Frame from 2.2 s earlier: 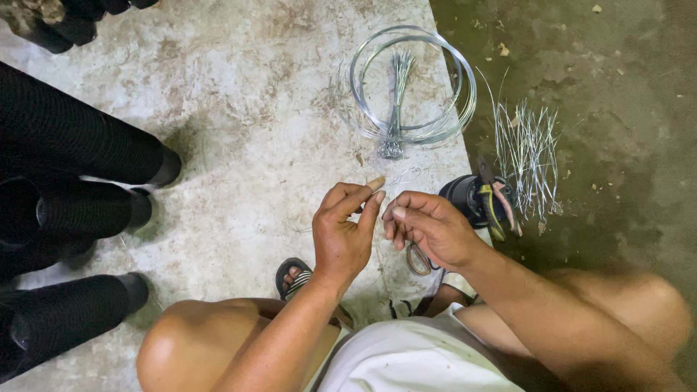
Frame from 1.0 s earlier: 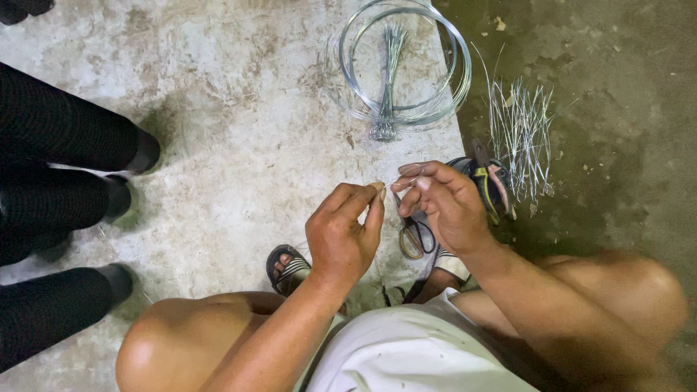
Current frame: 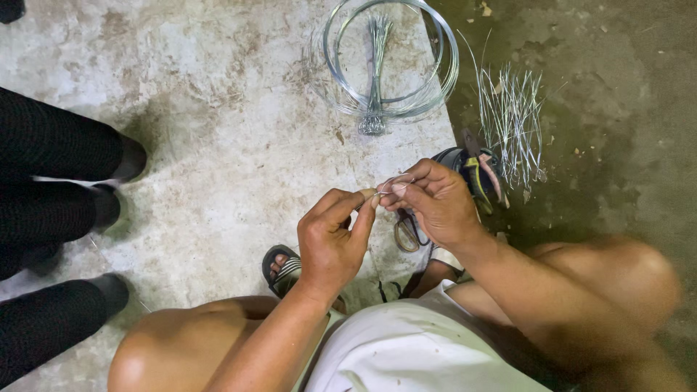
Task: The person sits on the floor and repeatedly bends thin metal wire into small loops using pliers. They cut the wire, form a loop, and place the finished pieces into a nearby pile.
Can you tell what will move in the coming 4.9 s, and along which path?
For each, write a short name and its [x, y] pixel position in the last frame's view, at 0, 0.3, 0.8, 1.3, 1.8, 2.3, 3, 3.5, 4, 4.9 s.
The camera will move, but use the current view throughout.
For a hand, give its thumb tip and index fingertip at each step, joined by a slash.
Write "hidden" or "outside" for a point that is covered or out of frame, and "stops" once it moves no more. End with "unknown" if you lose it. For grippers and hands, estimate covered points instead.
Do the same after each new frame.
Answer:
thin silver wire strand: [381, 193] [383, 192] [377, 191] [376, 205] [384, 201] [381, 200] [381, 202] [379, 199] [386, 208] [373, 197]
left hand: [375, 202]/[372, 190] [376, 204]/[374, 193] [368, 198]/[370, 194] [373, 208]/[373, 201] [375, 209]/[376, 203] [372, 203]/[373, 198] [374, 210]/[375, 202] [370, 204]/[370, 195] [376, 216]/[378, 209] [367, 203]/[365, 197]
right hand: [401, 186]/[402, 184] [404, 188]/[402, 184] [395, 199]/[395, 195] [388, 211]/[388, 207] [391, 203]/[386, 203] [392, 210]/[391, 203] [391, 203]/[385, 206] [391, 207]/[385, 204] [391, 198]/[389, 198] [379, 207]/[378, 204]

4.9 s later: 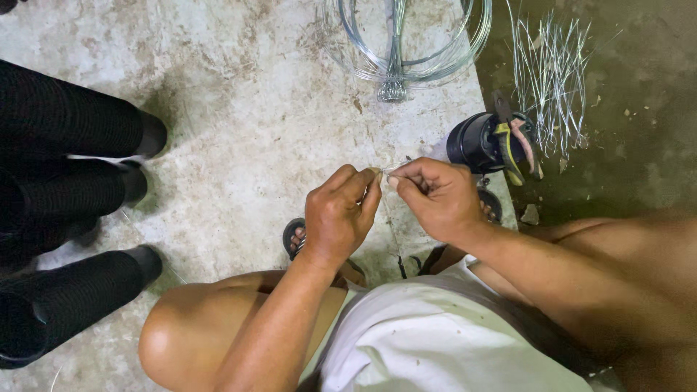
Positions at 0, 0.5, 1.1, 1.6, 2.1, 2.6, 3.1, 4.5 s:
thin silver wire strand: [386, 173] [396, 194] [387, 185] [394, 195] [391, 191] [392, 193] [405, 205] [408, 208]
left hand: [378, 180]/[376, 173] [385, 201]/[388, 193] [380, 191]/[380, 189] [384, 203]/[384, 196] [385, 195]/[386, 203] [385, 198]/[381, 204] [395, 215]/[394, 209] [394, 224]/[398, 212]
right hand: [393, 183]/[391, 180] [399, 186]/[398, 191] [398, 192]/[395, 179] [405, 202]/[404, 197] [400, 205]/[402, 187] [404, 202]/[402, 192] [410, 202]/[413, 211] [416, 215]/[417, 218]

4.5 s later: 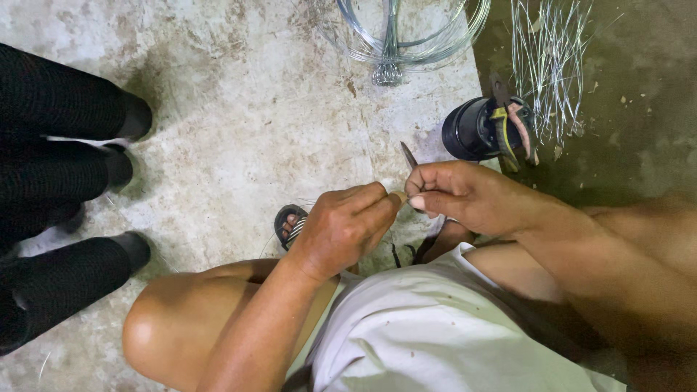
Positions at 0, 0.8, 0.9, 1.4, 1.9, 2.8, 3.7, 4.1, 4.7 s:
thin silver wire strand: [406, 198] [408, 183] [406, 179] [381, 141] [386, 157] [290, 138] [337, 149] [343, 151] [329, 169]
pliers with yellow and pink handles: [505, 115] [505, 115] [505, 115] [505, 115] [505, 115] [505, 115] [497, 113] [500, 111] [380, 165]
left hand: [391, 214]/[396, 201] [398, 192]/[396, 188] [398, 184]/[397, 181] [358, 150]/[357, 143] [372, 153]/[387, 147] [281, 132]/[294, 127] [346, 157]/[359, 159] [351, 170]/[363, 175] [333, 190]/[339, 209]
right hand: [414, 205]/[415, 208] [418, 188]/[420, 181] [422, 180]/[422, 170] [491, 114]/[491, 106] [404, 169]/[408, 158] [439, 191]/[440, 182] [489, 162]/[531, 123] [503, 141]/[532, 115] [405, 182]/[387, 175]

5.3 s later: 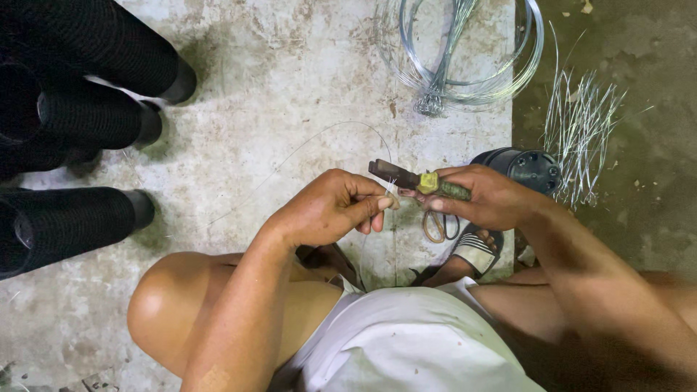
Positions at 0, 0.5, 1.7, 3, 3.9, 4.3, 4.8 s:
thin silver wire strand: [390, 183] [391, 185] [342, 139] [371, 152] [381, 136] [400, 139] [438, 134]
pliers with yellow and pink handles: [423, 182] [423, 182] [456, 158] [551, 109] [563, 98] [595, 91] [659, 83]
left hand: [385, 204]/[387, 220] [386, 205]/[389, 219] [309, 109]/[317, 108] [298, 120]/[295, 115] [282, 110]/[282, 109] [308, 121]/[310, 121] [358, 174]/[356, 173]
right hand: [432, 207]/[414, 195] [433, 205]/[412, 195] [455, 188]/[449, 192] [504, 158]/[522, 161] [516, 147]/[533, 152] [540, 140]/[556, 143] [588, 116]/[605, 124]

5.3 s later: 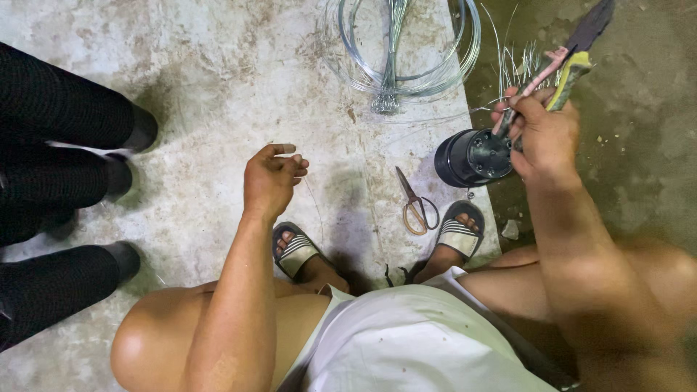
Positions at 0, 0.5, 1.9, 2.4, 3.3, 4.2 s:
thin silver wire strand: [430, 122] [406, 135] [390, 183] [379, 147] [379, 112] [365, 115]
pliers with yellow and pink handles: [566, 60] [517, 75] [435, 125] [431, 134] [390, 189] [390, 191]
left hand: [299, 159]/[296, 152] [372, 181]/[377, 171] [387, 195]/[387, 190] [365, 175]/[363, 171] [338, 173]/[335, 167] [344, 171]/[350, 177]
right hand: [517, 100]/[529, 103] [467, 120]/[482, 123] [400, 169]/[420, 172] [413, 169]/[411, 170] [396, 221]/[385, 205] [395, 221]/[383, 199]

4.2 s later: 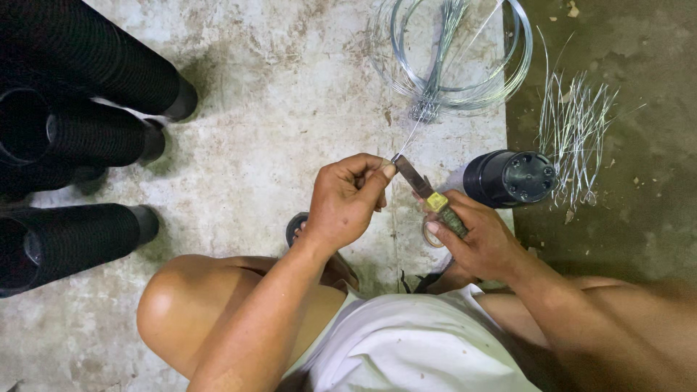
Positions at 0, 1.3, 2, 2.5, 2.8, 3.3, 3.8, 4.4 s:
thin silver wire strand: [423, 118] [426, 138] [423, 131] [420, 126] [416, 125] [414, 128] [411, 127] [422, 123]
left hand: [391, 169]/[394, 176] [394, 170]/[402, 181] [386, 174]/[384, 154] [383, 173]/[382, 156] [384, 169]/[381, 167] [385, 164]/[388, 168] [384, 161]/[391, 169] [390, 168]/[392, 161]

